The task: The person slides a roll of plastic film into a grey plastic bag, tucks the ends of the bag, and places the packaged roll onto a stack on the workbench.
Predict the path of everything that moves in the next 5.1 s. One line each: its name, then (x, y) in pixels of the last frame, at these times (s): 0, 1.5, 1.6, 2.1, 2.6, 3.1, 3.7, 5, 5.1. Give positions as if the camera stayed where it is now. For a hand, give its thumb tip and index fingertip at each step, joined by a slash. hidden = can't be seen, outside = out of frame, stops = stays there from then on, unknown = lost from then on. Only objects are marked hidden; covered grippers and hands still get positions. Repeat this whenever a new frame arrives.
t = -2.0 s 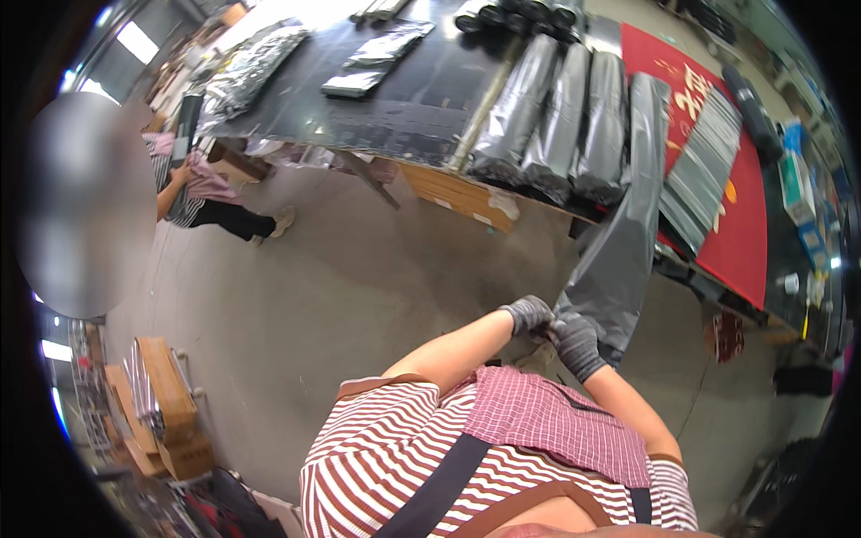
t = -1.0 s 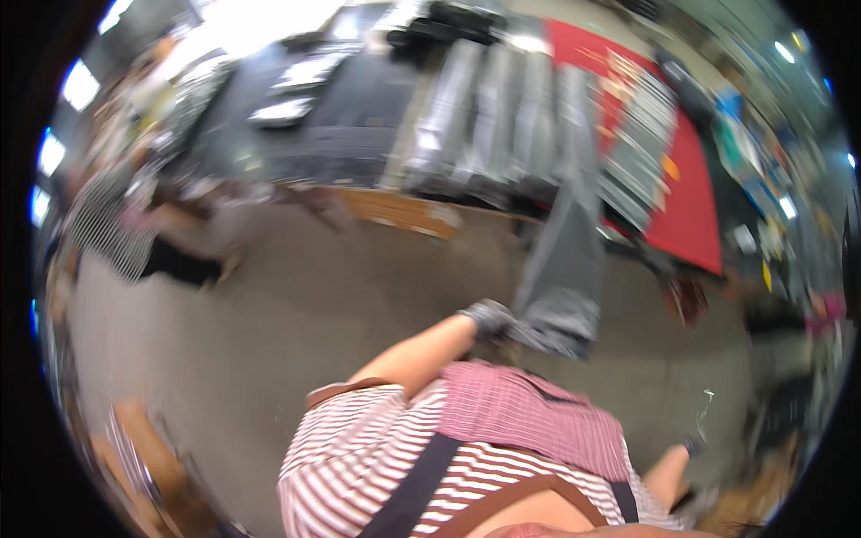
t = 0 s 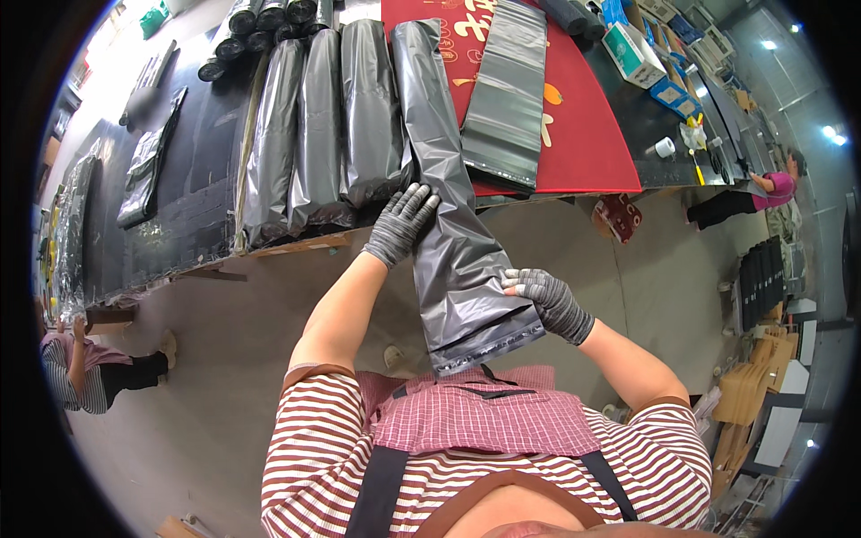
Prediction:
roll packed in grey plastic bag: (444, 195) (436, 136) (444, 131) (434, 140) (435, 127) (429, 119) (236, 82) (231, 132) (236, 133)
left hand: (419, 221)/(435, 197) (414, 204)/(427, 189) (396, 193)/(424, 187) (430, 197)/(423, 209) (463, 179)/(431, 152) (452, 157)/(429, 153) (240, 111)/(217, 102) (255, 203)/(219, 179) (256, 202)/(220, 179)
right hand: (523, 297)/(508, 293) (499, 145)/(503, 152) (487, 142)/(494, 150) (470, 161)/(479, 172) (468, 158)/(458, 138) (442, 137)/(446, 138) (343, 93)/(351, 68) (533, 160)/(550, 162) (535, 161)/(550, 163)

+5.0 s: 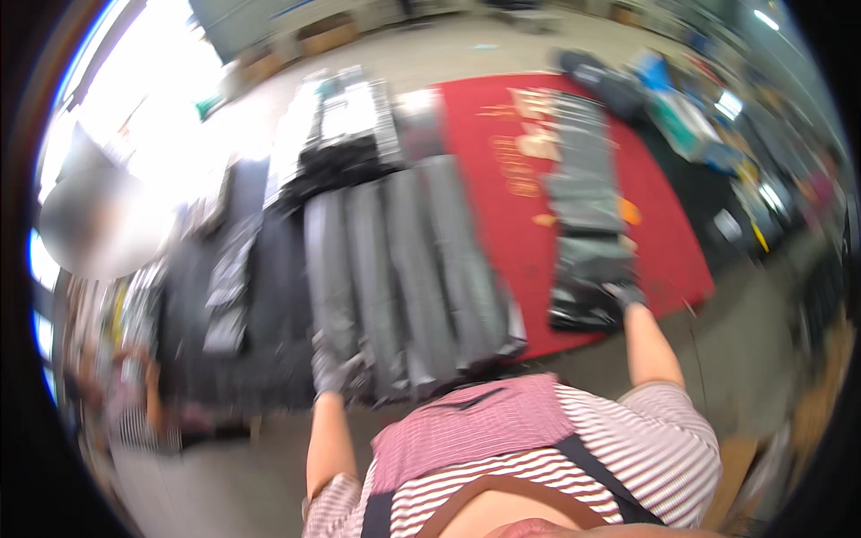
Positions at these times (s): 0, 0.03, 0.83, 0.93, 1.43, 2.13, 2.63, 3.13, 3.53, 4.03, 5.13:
stack of flat grey-green plastic bags: (587, 208) (591, 210) (601, 147) (590, 152) (572, 155) stops
stack of grey plastic bags with printed logo: (231, 285) (231, 285) (231, 285) (231, 285) (231, 285) (231, 285) (233, 272) (243, 273) (245, 272) (244, 271) (227, 280)
pink patterned roll: (226, 182) (226, 182) (226, 182) (226, 182) (226, 182) (226, 182) (226, 182) (226, 182) (226, 182) (226, 182) (219, 203)
pink patterned roll: (216, 187) (216, 187) (216, 187) (216, 187) (216, 187) (216, 187) (216, 187) (216, 187) (216, 187) (214, 187) (225, 210)
pink patterned roll: (202, 195) (202, 195) (202, 195) (202, 195) (202, 195) (202, 195) (202, 195) (205, 194) (218, 185) (215, 190) (222, 215)
left hand: (367, 354)/(324, 327) (368, 353)/(326, 327) (367, 360)/(321, 335) (368, 364)/(324, 342) (351, 399)/(334, 364) (94, 420)/(92, 405) (186, 316)/(194, 310) (207, 230)/(203, 221) (220, 192)/(219, 188) (223, 200)/(223, 196) (215, 242)/(211, 225)
right hand: (617, 279)/(632, 275) (619, 279)/(631, 276) (636, 146)/(630, 150) (588, 173)/(584, 177) (341, 333)/(333, 320) (332, 303)/(338, 293) (275, 295)/(290, 291) (285, 308)/(297, 308) (278, 314)/(287, 316) (278, 311)/(287, 314) (236, 227)/(247, 217)

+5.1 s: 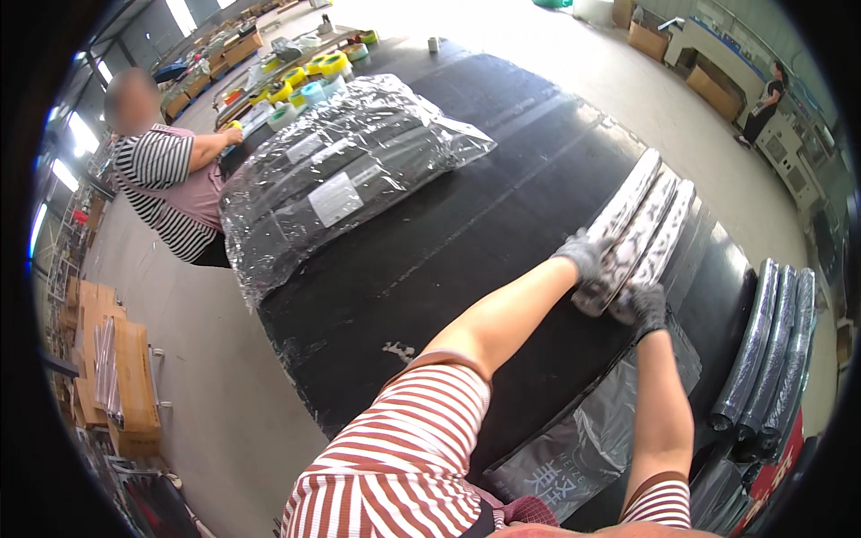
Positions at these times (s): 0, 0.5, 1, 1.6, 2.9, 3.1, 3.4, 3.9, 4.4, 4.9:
stack of grey plastic bags with printed logo: (592, 437) (592, 437) (592, 437) (606, 449) (639, 479) (626, 505) (600, 503) (623, 507) (647, 483) (664, 456)
pink patterned roll: (659, 245) (504, 386) (562, 483) outside (656, 513) stops
pink patterned roll: (635, 239) (465, 363) (462, 353) stops
pink patterned roll: (612, 222) (447, 326) (439, 324) stops
left hand: (606, 289)/(612, 240) (401, 447)/(408, 394) (440, 450)/(458, 425) (514, 473)/(520, 450) (577, 524)/(593, 520) (599, 472)/(608, 458) (598, 380)/(577, 352) (604, 402)/(587, 386) (658, 350)/(658, 349) (593, 460)/(616, 453)
right hand: (625, 282)/(639, 283) (437, 430)/(469, 410) (527, 520)/(530, 498) outside (600, 523)/(598, 508) outside outside outside outside outside/(533, 534)

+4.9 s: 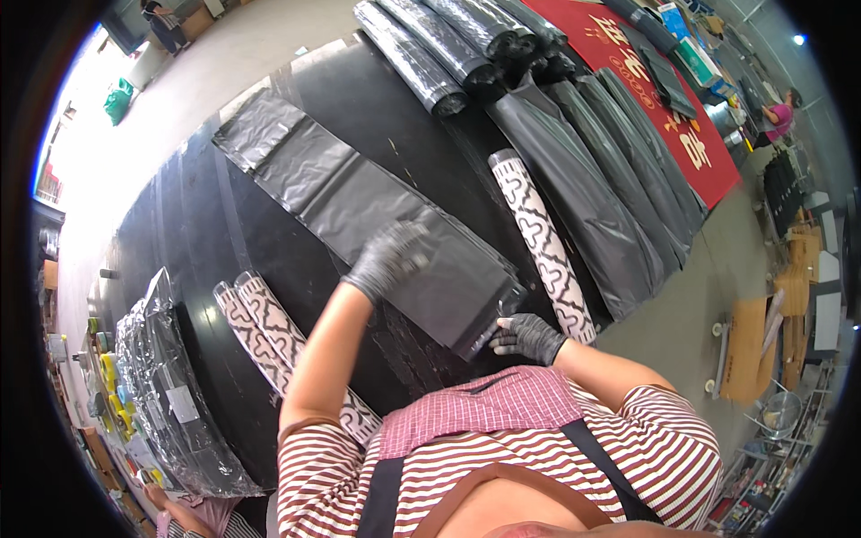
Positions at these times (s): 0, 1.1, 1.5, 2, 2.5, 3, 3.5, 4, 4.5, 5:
stack of grey plastic bags with printed logo: (366, 215) (430, 216) stops
single grey plastic bag: hidden (367, 210) (366, 216) (365, 216) (363, 209) (371, 222) (379, 245) (352, 213) (395, 250) (405, 270)
pink patterned roll: (542, 245) (521, 321) (528, 333) (477, 343) (477, 343) hidden hidden hidden hidden hidden
left hand: (411, 259)/(416, 231) (439, 287)/(436, 285) (441, 312)/(418, 308) (420, 316)/(414, 313) (419, 302)/(416, 298) (472, 337)/(469, 327) (435, 316)/(423, 307) (419, 291)/(421, 278) (433, 345)/(434, 342) (454, 375)/(456, 375)
right hand: (502, 320)/(498, 322) (575, 353)/(569, 311) (565, 369)/(543, 337) (461, 299)/(465, 260) (459, 275)/(457, 248) (470, 294)/(467, 294) (454, 280)/(461, 285) (423, 273)/(419, 269) (489, 309)/(495, 307) (483, 391)/(477, 384)

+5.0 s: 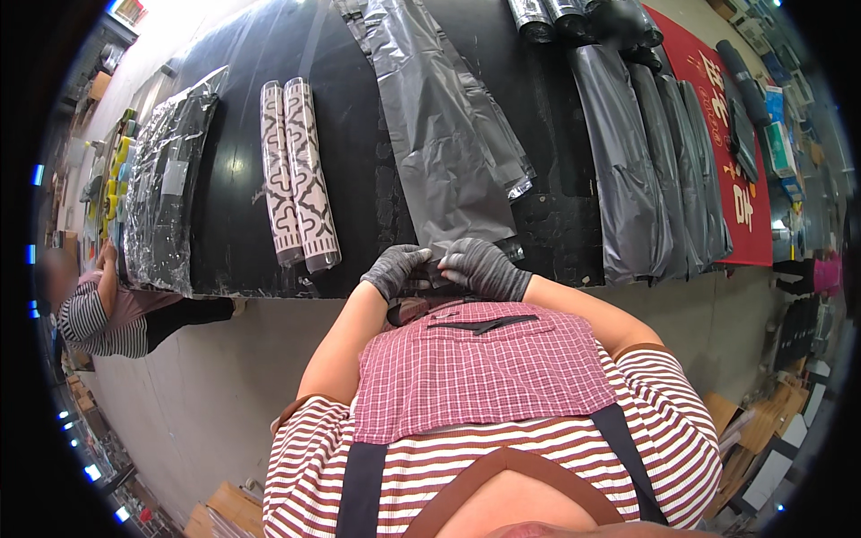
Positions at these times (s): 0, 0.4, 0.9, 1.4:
left hand: (430, 249)/(431, 254) (435, 251)/(437, 256) (400, 229)/(398, 223) (395, 172)/(418, 150)
right hand: (449, 271)/(446, 263) (454, 276)/(451, 269) (591, 352)/(598, 341) (499, 222)/(487, 216)

